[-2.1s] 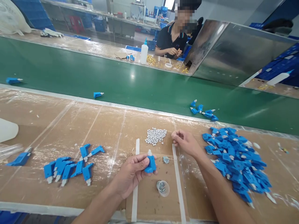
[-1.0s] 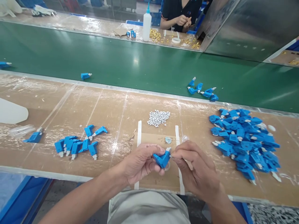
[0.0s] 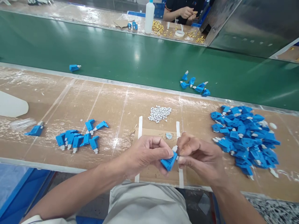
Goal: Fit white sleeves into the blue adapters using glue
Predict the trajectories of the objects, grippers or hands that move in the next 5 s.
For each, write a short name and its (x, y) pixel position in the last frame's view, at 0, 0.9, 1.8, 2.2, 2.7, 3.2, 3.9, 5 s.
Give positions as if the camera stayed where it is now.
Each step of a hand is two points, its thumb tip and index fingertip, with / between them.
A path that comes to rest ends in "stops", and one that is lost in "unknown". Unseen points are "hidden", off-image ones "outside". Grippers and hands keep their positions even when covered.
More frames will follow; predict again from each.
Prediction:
blue adapter with white tip: (169, 161) hidden (124, 58) stops
bunch of blue adapters: (195, 85) (195, 85) (174, 76) (171, 76) (209, 92) (217, 112) hidden hidden
blue adapter with white tip: hidden hidden hidden hidden hidden hidden (244, 158) (157, 134)
thin wooden glue stick: (173, 135) (173, 135) (173, 135) (173, 135) (173, 135) (173, 135) hidden (167, 156)
left hand: (177, 152)/(170, 158) (158, 69)/(152, 63) (169, 83)/(170, 61) (167, 81)/(171, 73) (205, 101)/(214, 91) (227, 98)/(218, 93) (255, 176)/(265, 163) (162, 134)/(162, 128)
right hand: (177, 160)/(182, 161) (207, 140)/(208, 145) (172, 86)/(179, 79) (170, 80)/(173, 77) (202, 98)/(208, 88) (256, 161)/(258, 162) (237, 160)/(230, 149) (170, 155)/(167, 159)

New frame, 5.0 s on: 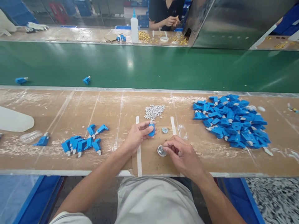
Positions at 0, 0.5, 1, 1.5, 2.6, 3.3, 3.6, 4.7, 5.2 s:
blue adapter with white tip: (152, 129) (156, 139) (162, 145) (160, 146) (145, 139) (143, 137) (142, 136) (140, 140) (156, 131)
thin wooden glue stick: (164, 148) (170, 145) (172, 140) (168, 142) (170, 130) (166, 127) stops
left hand: (156, 127)/(156, 124) (156, 136)/(161, 136) (163, 141)/(167, 149) (162, 141)/(167, 149) (147, 136)/(151, 134) (143, 134)/(148, 132) (143, 133)/(148, 132) (140, 136)/(147, 137) (157, 129)/(163, 125)
right hand: (165, 146)/(164, 151) (175, 141)/(174, 144) (180, 137)/(178, 137) (173, 142)/(171, 143) (178, 134)/(173, 131) (164, 109)/(162, 112) (164, 108)/(157, 107) (158, 121)/(161, 124) (167, 124)/(167, 131)

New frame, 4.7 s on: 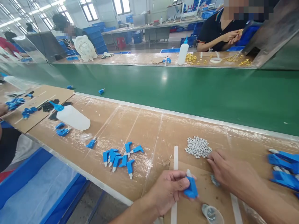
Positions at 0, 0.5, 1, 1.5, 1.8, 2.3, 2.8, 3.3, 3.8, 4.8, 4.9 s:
blue adapter with white tip: (191, 186) (202, 183) (205, 186) (201, 182) (199, 181) (205, 181) (197, 162) (176, 101) stops
blue adapter with white tip: hidden hidden hidden hidden hidden hidden hidden hidden (289, 133) (213, 186) (212, 186)
thin wooden glue stick: (221, 172) (221, 172) (221, 172) (221, 172) (221, 172) (221, 172) (221, 172) (221, 172) (221, 172) (217, 209) (218, 207)
small white sleeve: hidden (243, 188) (245, 197) (238, 196) hidden hidden hidden hidden hidden hidden hidden
left hand: (190, 179)/(195, 180) (227, 188)/(235, 182) (237, 201)/(238, 192) (233, 197)/(230, 185) (236, 200)/(236, 192) (267, 219)/(264, 201) (255, 179)/(247, 167) (262, 108)/(260, 102) (288, 139)/(298, 131) (215, 189)/(216, 177) (214, 190)/(216, 178)
right hand: (208, 158)/(211, 164) (246, 188)/(242, 196) (253, 199)/(246, 206) (244, 197)/(238, 205) (241, 198)/(237, 206) (273, 214)/(265, 221) (297, 212)/(276, 214) outside outside (227, 215)/(218, 211) (230, 216)/(222, 215)

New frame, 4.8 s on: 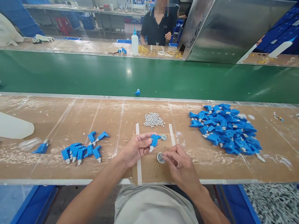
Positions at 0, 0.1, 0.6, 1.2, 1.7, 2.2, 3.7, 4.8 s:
blue adapter with white tip: (155, 141) (155, 141) (161, 149) (162, 151) (163, 152) (163, 152) (153, 143) (162, 145)
thin wooden glue stick: (164, 157) (164, 155) (170, 145) (166, 146) (165, 147) (164, 150) (165, 134) hidden
left hand: (154, 141)/(157, 135) (154, 142)/(157, 136) (157, 145)/(162, 142) (158, 145)/(162, 143) (158, 146)/(163, 143) (158, 147)/(162, 143) (147, 136)/(152, 132) (160, 141)/(162, 132)
right hand: (165, 156)/(162, 156) (166, 155)/(163, 158) (178, 143)/(176, 144) (171, 145)/(169, 145) (170, 147)/(168, 146) (168, 150)/(165, 149) (169, 130)/(167, 131) (171, 146)/(168, 147)

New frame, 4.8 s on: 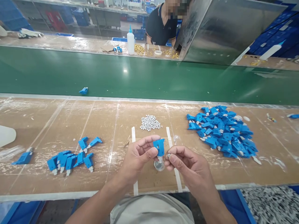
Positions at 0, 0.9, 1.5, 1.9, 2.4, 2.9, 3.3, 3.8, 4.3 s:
blue adapter with white tip: (159, 148) (161, 149) (165, 145) (145, 116) (126, 91) stops
blue adapter with white tip: hidden hidden hidden hidden (194, 112) (163, 130) (146, 150) (151, 154) (160, 161)
thin wooden glue stick: hidden hidden hidden (165, 138) (165, 138) (165, 138) (165, 138) (167, 162) (168, 155)
left hand: (158, 150)/(160, 139) (163, 153)/(162, 141) (171, 141)/(170, 132) (160, 84)/(158, 82) (192, 114)/(191, 115) (169, 129)/(160, 132) (148, 149)/(141, 150) (151, 152)/(154, 147) (161, 158)/(166, 155)
right hand: (170, 155)/(167, 157) (165, 155)/(166, 159) (176, 152)/(178, 154) (205, 150)/(200, 158) (215, 149)/(210, 158) (175, 162)/(174, 163) (162, 161)/(161, 163) (172, 159)/(169, 161) (179, 154)/(176, 154)

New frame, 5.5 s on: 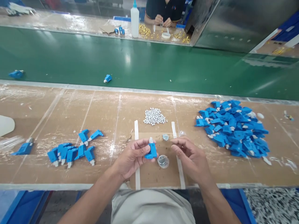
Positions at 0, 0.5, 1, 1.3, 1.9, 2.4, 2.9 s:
blue adapter with white tip: (151, 150) (148, 149) (148, 149) (147, 148) (160, 149) stops
left hand: (153, 147)/(156, 143) (149, 145)/(153, 142) (149, 145)/(153, 142) (149, 145)/(152, 142) (160, 146)/(166, 139) (163, 146)/(166, 142) (163, 142)/(166, 147)
right hand: (173, 143)/(169, 142) (166, 121)/(165, 123) (164, 120)/(164, 121) (164, 119)/(163, 121) (169, 140)/(168, 147) (169, 144)/(168, 151) (173, 143)/(172, 147)

